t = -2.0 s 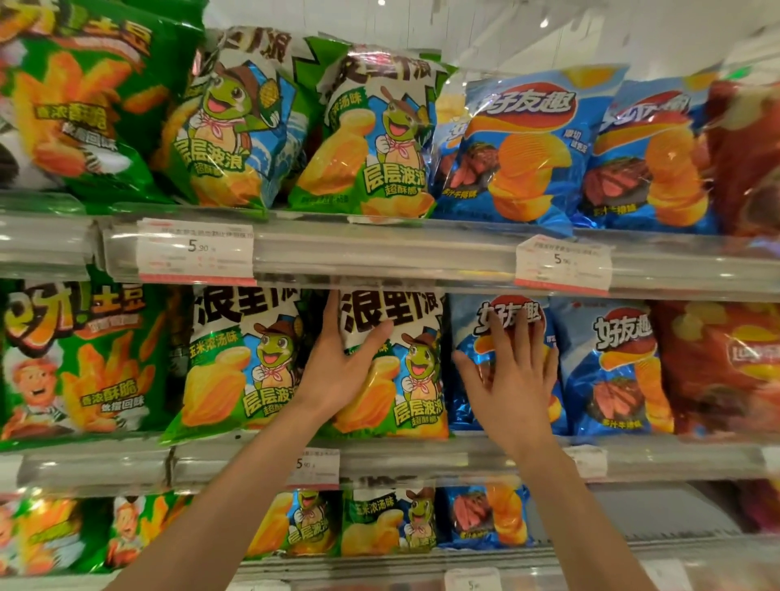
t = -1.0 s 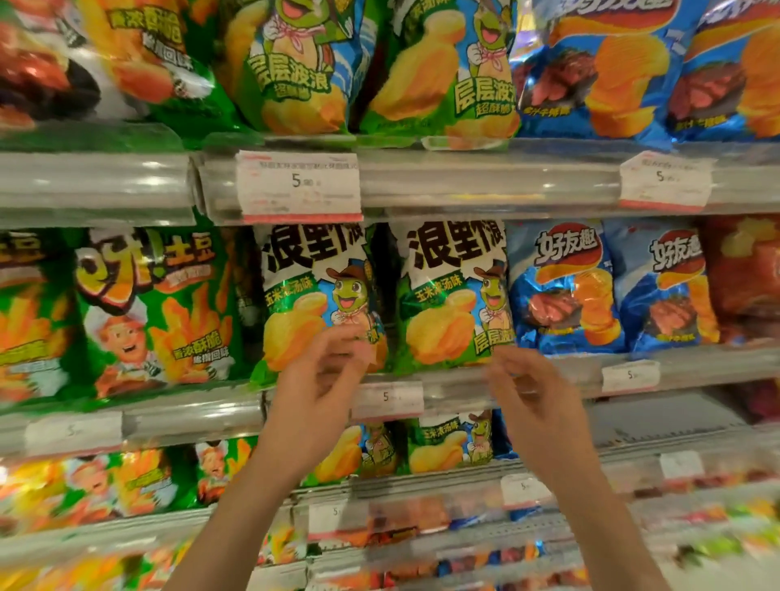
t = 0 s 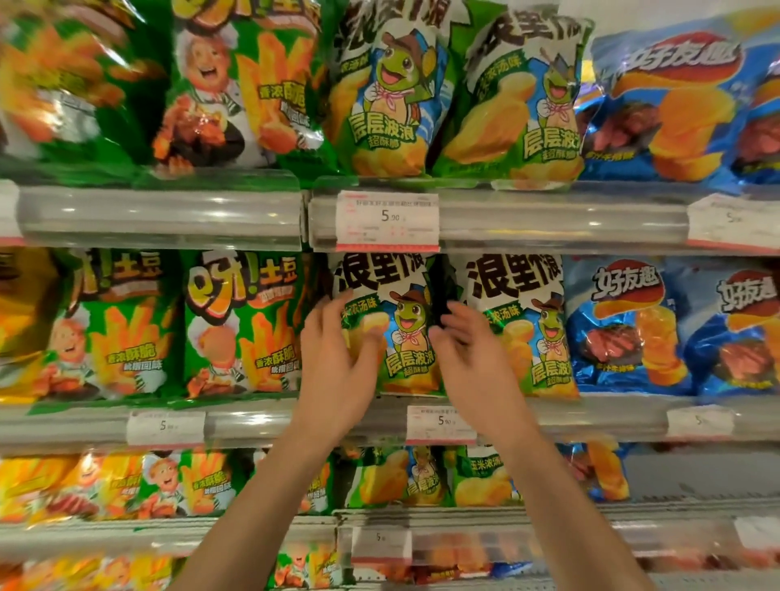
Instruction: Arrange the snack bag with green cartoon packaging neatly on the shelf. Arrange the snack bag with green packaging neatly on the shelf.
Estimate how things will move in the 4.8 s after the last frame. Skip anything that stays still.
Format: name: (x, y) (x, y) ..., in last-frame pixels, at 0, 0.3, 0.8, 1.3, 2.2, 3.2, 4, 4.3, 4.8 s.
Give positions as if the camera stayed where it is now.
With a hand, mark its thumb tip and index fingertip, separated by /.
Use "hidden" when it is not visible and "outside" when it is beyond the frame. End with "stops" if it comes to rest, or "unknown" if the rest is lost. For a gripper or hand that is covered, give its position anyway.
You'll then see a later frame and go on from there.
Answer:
green chef snack bag: (244, 325) (244, 325) (244, 325) (244, 325) (244, 325) (244, 325) (249, 323) (260, 324) (243, 324)
left hand: (375, 326)/(351, 287) (371, 301)/(332, 276) (371, 288)/(335, 283) (382, 302)/(325, 261) (397, 322)/(341, 267) (206, 399)/(207, 379) (224, 285)/(194, 271) (225, 275)/(193, 267) (212, 290)/(219, 252)
right hand: (432, 328)/(443, 301) (408, 300)/(422, 290) (409, 291)/(434, 288) (417, 295)/(443, 268) (484, 329)/(525, 286) (390, 440)/(392, 420) (259, 280)/(304, 277) (267, 275)/(313, 283) (253, 294)/(282, 246)

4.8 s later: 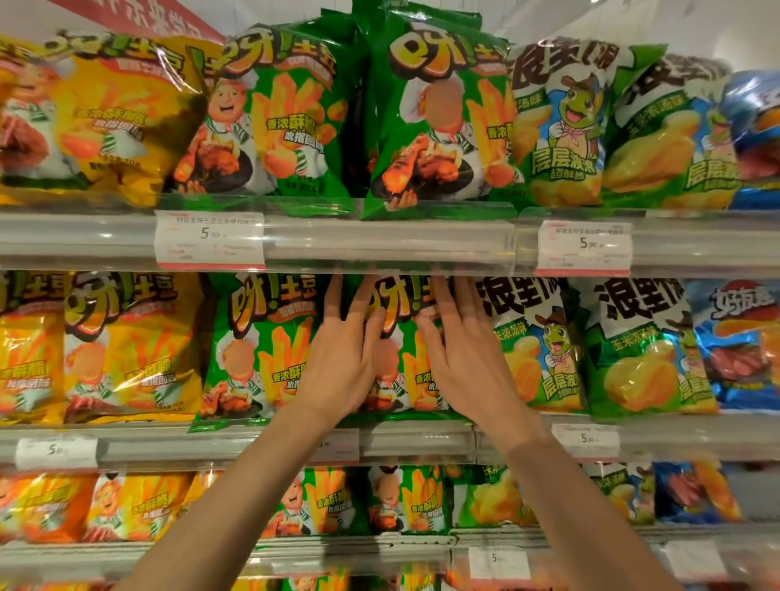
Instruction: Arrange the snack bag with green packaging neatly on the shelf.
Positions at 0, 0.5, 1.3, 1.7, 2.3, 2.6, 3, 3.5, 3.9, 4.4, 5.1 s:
left hand: (382, 311)/(380, 275) (370, 334)/(357, 285) (228, 421)/(232, 396) (191, 384)/(193, 359) (247, 300)/(213, 271) (244, 307)/(209, 273) (234, 296)/(202, 275) (237, 305)/(212, 280) (225, 319)/(186, 277) (277, 344)/(233, 285) (171, 382)/(175, 343)
right hand: (424, 315)/(440, 269) (432, 329)/(449, 291) (418, 464)/(417, 450) (375, 429)/(379, 413) (293, 305)/(320, 286) (287, 315)/(321, 286) (284, 310)/(335, 291) (285, 314)/(328, 310) (278, 322)/(321, 293) (347, 350)/(404, 294) (279, 403)/(294, 381)

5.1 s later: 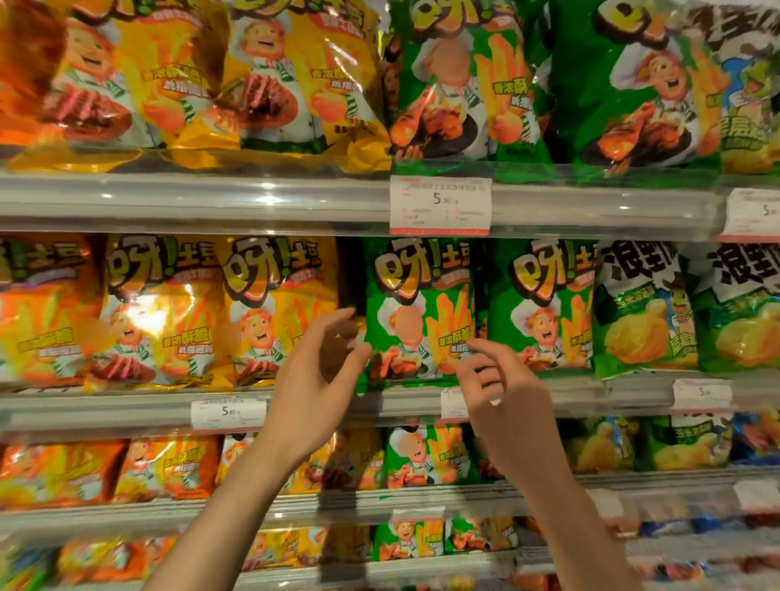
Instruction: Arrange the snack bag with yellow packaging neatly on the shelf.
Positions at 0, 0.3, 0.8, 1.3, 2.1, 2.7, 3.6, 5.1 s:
left hand: (367, 346)/(356, 309) (249, 388)/(255, 368) (201, 372)/(200, 346) (270, 289)/(246, 278) (242, 266)/(228, 263) (254, 274)/(240, 242) (167, 371)/(174, 349) (150, 289)/(114, 271)
right hand: (462, 364)/(463, 344) (366, 416)/(366, 405) (346, 393)/(342, 389) (311, 269)/(355, 272) (310, 275)/(357, 277) (301, 298)/(313, 265) (319, 386)/(319, 367) (168, 273)/(243, 272)

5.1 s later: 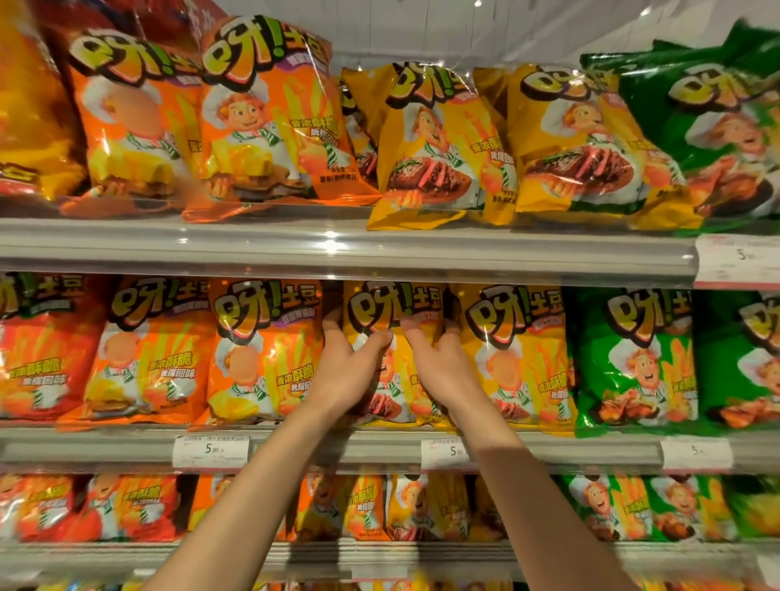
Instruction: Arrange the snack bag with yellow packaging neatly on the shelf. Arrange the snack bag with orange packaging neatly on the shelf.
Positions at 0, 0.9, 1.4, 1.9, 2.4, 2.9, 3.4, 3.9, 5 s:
yellow chef snack bag: (392, 353) (394, 354) (401, 353) stops
orange chef snack bag: (266, 351) (266, 351) (266, 351) (266, 351) (266, 351) (266, 351) (266, 351) (282, 347) (294, 349)
left hand: (386, 328)/(333, 310) (374, 311)/(338, 284) (393, 328)/(357, 289) (403, 326)/(366, 287) (377, 371)/(361, 332) (284, 431)/(288, 414) (224, 369)/(212, 333) (261, 344)/(233, 316) (259, 295)/(256, 311)
right hand: (408, 314)/(446, 313) (403, 315)/(451, 297) (481, 349)/(510, 321) (473, 354)/(520, 320) (498, 396)/(505, 376) (445, 468)/(444, 443) (301, 396)/(315, 374) (297, 335)/(341, 320) (316, 302)/(344, 312)

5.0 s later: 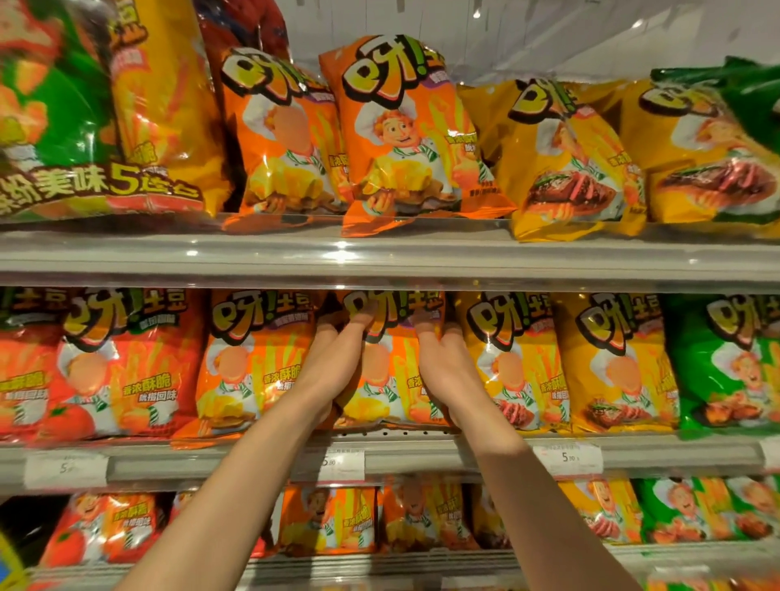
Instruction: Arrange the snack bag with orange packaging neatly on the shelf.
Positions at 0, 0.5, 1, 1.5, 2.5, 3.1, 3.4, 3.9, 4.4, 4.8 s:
left hand: (365, 307)/(348, 322) (369, 320)/(339, 321) (404, 362)/(339, 307) (421, 369)/(352, 311) (243, 434)/(249, 417) (222, 378)/(214, 346) (230, 372)/(221, 333) (242, 351)/(209, 323) (251, 331)/(214, 320) (233, 322)/(209, 297)
right hand: (424, 312)/(437, 322) (426, 322)/(433, 333) (460, 345)/(474, 313) (466, 361)/(502, 324) (412, 475)/(411, 457) (291, 399)/(305, 379) (256, 354)/(314, 329) (276, 357)/(341, 335) (274, 334)/(338, 331) (277, 336)/(339, 320)

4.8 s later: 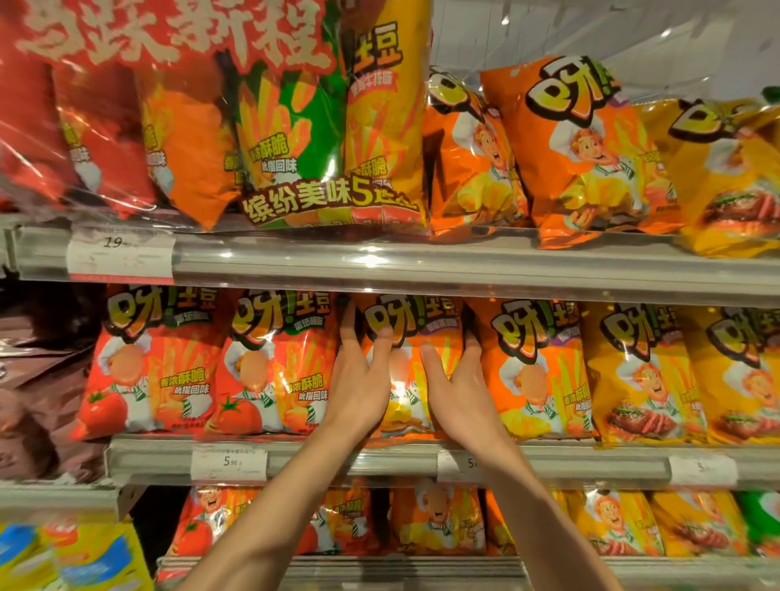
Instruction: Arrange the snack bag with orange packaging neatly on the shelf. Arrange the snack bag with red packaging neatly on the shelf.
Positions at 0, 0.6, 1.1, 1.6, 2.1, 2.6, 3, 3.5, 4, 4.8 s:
red tomato chef snack bag: (277, 362) (277, 362) (277, 362) (277, 362) (277, 362) (277, 362) (277, 362) (286, 361) (293, 361) (297, 359)
left hand: (386, 326)/(351, 301) (381, 325)/(355, 296) (394, 333)/(360, 301) (433, 380)/(392, 319) (422, 379)/(387, 325) (309, 427)/(310, 408) (203, 400)/(208, 385) (253, 345)/(229, 308) (239, 291)/(241, 289) (270, 314)/(260, 329)
right hand: (428, 340)/(470, 326) (447, 346)/(468, 311) (442, 347)/(465, 316) (494, 370)/(512, 334) (501, 369)/(524, 331) (463, 442)/(453, 423) (353, 421)/(349, 408) (302, 318)/(344, 311) (328, 325)/(344, 314) (306, 321)/(354, 321)

